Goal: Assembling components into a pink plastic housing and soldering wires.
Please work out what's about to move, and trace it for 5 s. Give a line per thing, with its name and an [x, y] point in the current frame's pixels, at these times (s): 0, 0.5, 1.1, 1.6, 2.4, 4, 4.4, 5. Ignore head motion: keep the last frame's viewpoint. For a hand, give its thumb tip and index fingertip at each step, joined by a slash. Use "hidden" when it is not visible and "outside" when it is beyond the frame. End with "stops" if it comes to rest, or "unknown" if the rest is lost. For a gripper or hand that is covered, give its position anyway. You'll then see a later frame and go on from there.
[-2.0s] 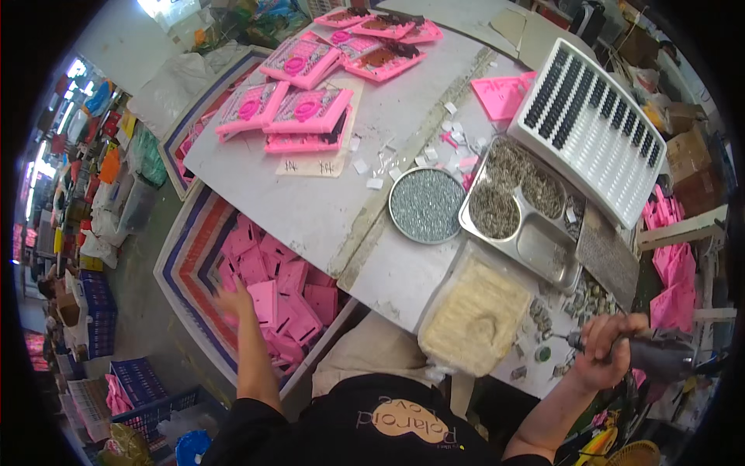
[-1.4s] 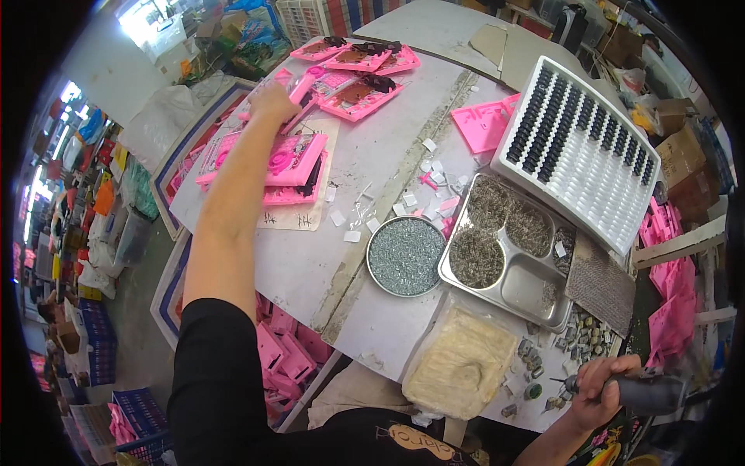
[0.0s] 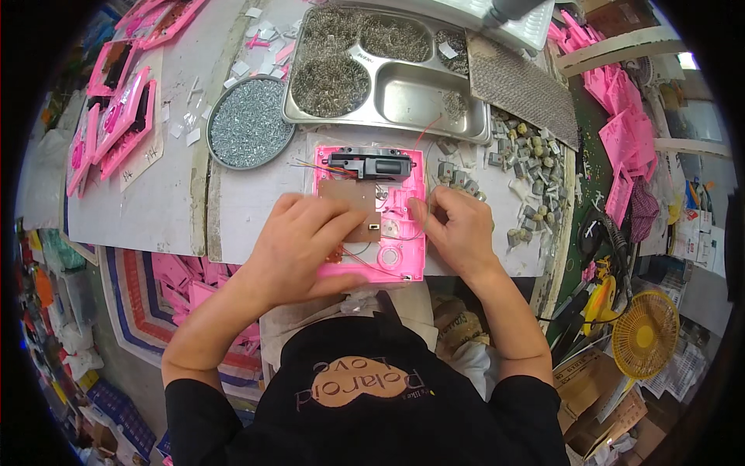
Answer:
left hand: [360, 274]/[366, 220] [373, 244]/[381, 199] [366, 238]/[377, 194] [366, 278]/[382, 250] [322, 316]/[318, 311] [321, 289]/[323, 279] [319, 286]/[321, 273] [311, 286]/[317, 274]
right hand: [410, 205]/[433, 214] [413, 212]/[428, 218] [409, 229]/[415, 227] [405, 303]/[401, 293] [333, 292]/[335, 273] [628, 58]/[624, 53] [399, 261]/[399, 249] [387, 269]/[385, 252]

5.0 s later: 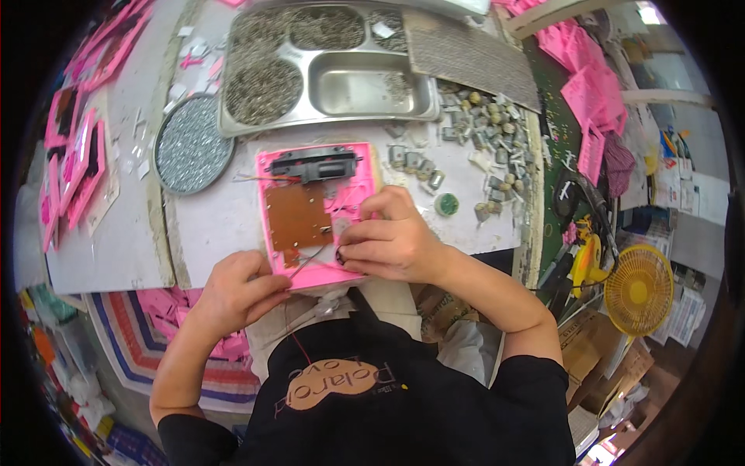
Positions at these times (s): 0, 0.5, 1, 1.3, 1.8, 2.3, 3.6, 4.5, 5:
white plastic latch: hidden [472, 164] [494, 183] [492, 177] [458, 134] hidden hidden hidden hidden
small metal coil spring: hidden hidden hidden [352, 73] [363, 74] [358, 71] [345, 90] [343, 87] [346, 79]
left hand: [282, 296]/[284, 284] [274, 297]/[279, 282] [373, 84]/[365, 77] [348, 74]/[351, 66] [360, 81]/[353, 74] [348, 58]/[347, 78] [338, 81]/[332, 103] [335, 84]/[327, 95] [339, 62]/[297, 92]
right hand: [353, 267]/[346, 251] [478, 172]/[483, 159] [491, 193]/[498, 178] [484, 184]/[489, 164] [438, 137]/[443, 143] [369, 92]/[376, 80] [359, 89]/[359, 74] [353, 75]/[378, 91] [352, 77]/[356, 85]

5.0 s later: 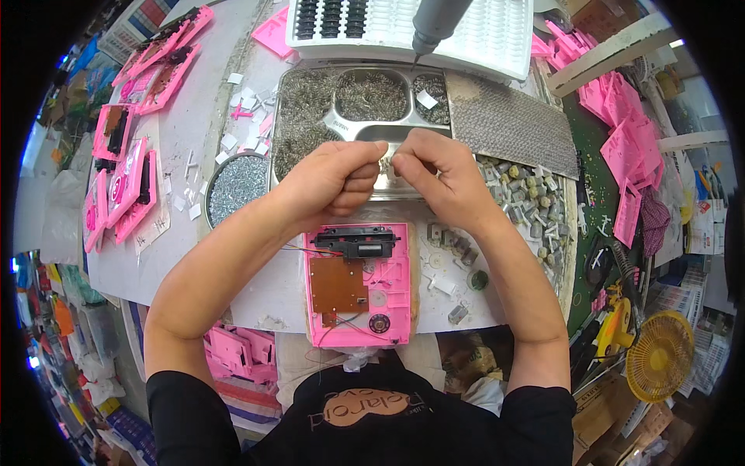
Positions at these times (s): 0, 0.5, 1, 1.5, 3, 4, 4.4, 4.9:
white plastic latch: hidden hidden hidden hidden hidden [412, 259] [387, 327] [443, 335]
small metal coil spring: [388, 161] [396, 165] [402, 166] [397, 179] [402, 166] [386, 266] [376, 326] [426, 341]
left hand: [382, 142]/[342, 172] [392, 167]/[387, 170] [392, 168]/[384, 161] [376, 150]/[372, 195] [392, 155]/[401, 169] [368, 262]/[373, 260] [374, 329]/[376, 327] [378, 283]/[374, 272]
right hand: [393, 161]/[398, 165] [411, 166]/[409, 174] [411, 165]/[411, 177] [410, 179]/[418, 170] [417, 177]/[409, 158] [425, 248]/[431, 233] [396, 328]/[402, 311] [443, 351]/[437, 321]

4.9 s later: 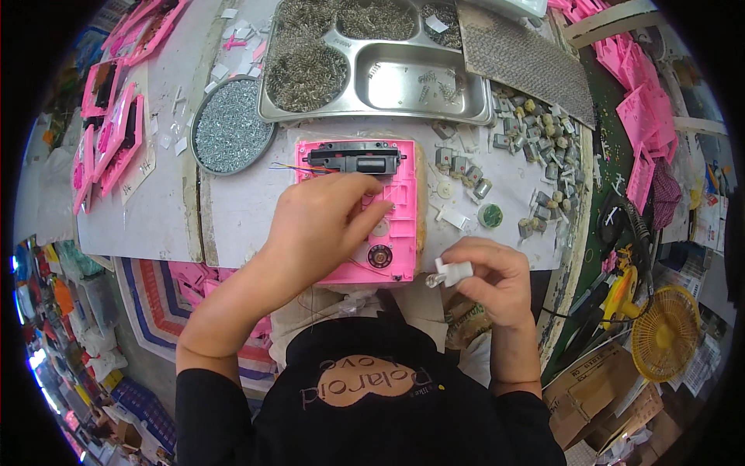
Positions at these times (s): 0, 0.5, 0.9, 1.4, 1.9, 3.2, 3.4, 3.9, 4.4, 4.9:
white plastic latch: [454, 271] [461, 246] [459, 249] [467, 251] [406, 235] [397, 229] stops
small metal coil spring: [433, 280] [431, 240] [431, 241] [437, 242] [382, 230] hidden hidden hidden hidden hidden
small gray motor: hidden hidden hidden hidden hidden [523, 162] [484, 206] [508, 210] [534, 208] [523, 205]
left hand: [380, 211]/[376, 198] [371, 216]/[367, 211] [383, 207]/[376, 198] [397, 229]/[394, 218] [356, 214]/[358, 210] [374, 231]/[385, 200] [462, 222]/[472, 193] [481, 223]/[501, 211] [464, 35]/[469, 18] [475, 22]/[462, 19]
right hand: [453, 292]/[446, 256] [461, 263]/[469, 236] [461, 265]/[471, 240] [467, 266]/[476, 242] [429, 251]/[426, 229] [524, 173]/[535, 165] [490, 221]/[500, 203] [503, 228]/[501, 188] [530, 223]/[531, 186] [517, 224]/[519, 183]

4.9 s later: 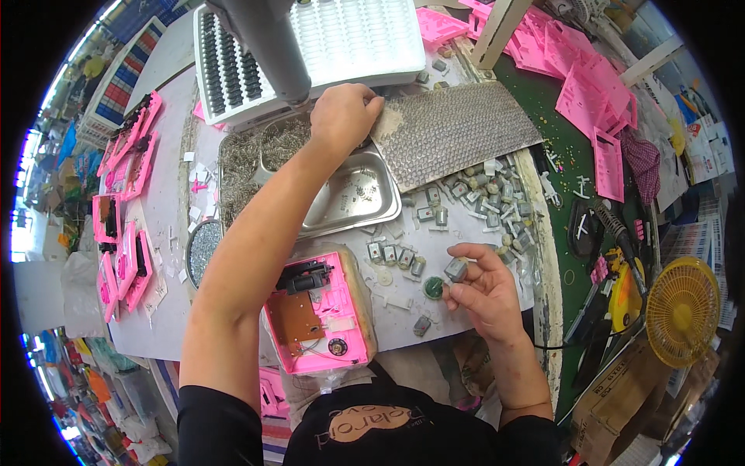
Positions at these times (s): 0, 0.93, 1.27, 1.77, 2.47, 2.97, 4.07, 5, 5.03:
small gray motor: [455, 269] [454, 285] [446, 279] [391, 316] [346, 342] [348, 357] [372, 301] [335, 297] [331, 297]
left hand: [377, 101]/[368, 101] [359, 288]/[363, 294] [334, 332]/[349, 326] [335, 342]/[338, 329] [336, 353]/[323, 337] [334, 359]/[324, 350] [340, 326]/[340, 314] [300, 324]/[296, 318] [300, 324]/[296, 318]
right hand: [450, 290]/[448, 249] [458, 303]/[451, 274] [454, 290]/[441, 268] [388, 333]/[381, 290] [347, 352]/[334, 314] [352, 363]/[333, 347] [382, 307]/[373, 295] [350, 300]/[335, 289] [346, 300]/[330, 289]

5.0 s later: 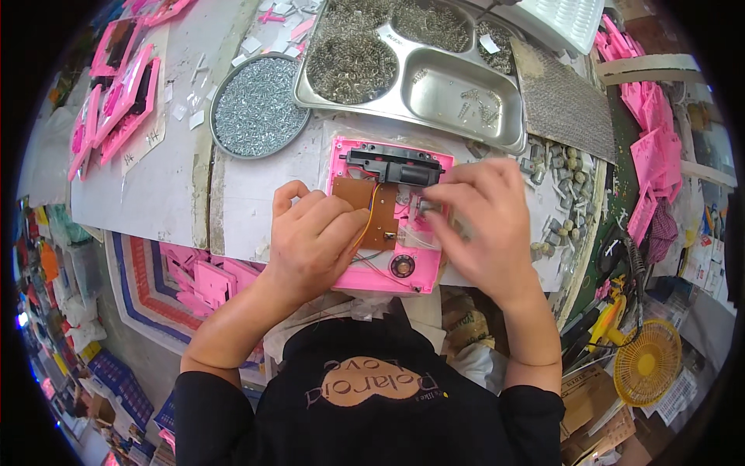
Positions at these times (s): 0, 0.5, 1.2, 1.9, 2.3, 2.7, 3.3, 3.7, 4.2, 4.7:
black soldering iron: [638, 264] [638, 264] [638, 264] [638, 264] [638, 264] [638, 264] [638, 264] [517, 278] [504, 274] [509, 274]
left hand: [358, 225]/[364, 216] [337, 201]/[334, 203] [352, 209]/[346, 204] [387, 231]/[395, 202] [421, 211]/[426, 202] [407, 219]/[412, 211] [409, 218]/[413, 208] [410, 213]/[416, 202] stops
right hand: [440, 216]/[438, 196] [391, 203]/[388, 186] [377, 200]/[376, 187] [426, 209]/[433, 198] [432, 215]/[445, 208] [607, 283]/[605, 281] [627, 344]/[624, 341] [507, 282]/[516, 265] [479, 270]/[496, 256] [487, 270]/[503, 255]

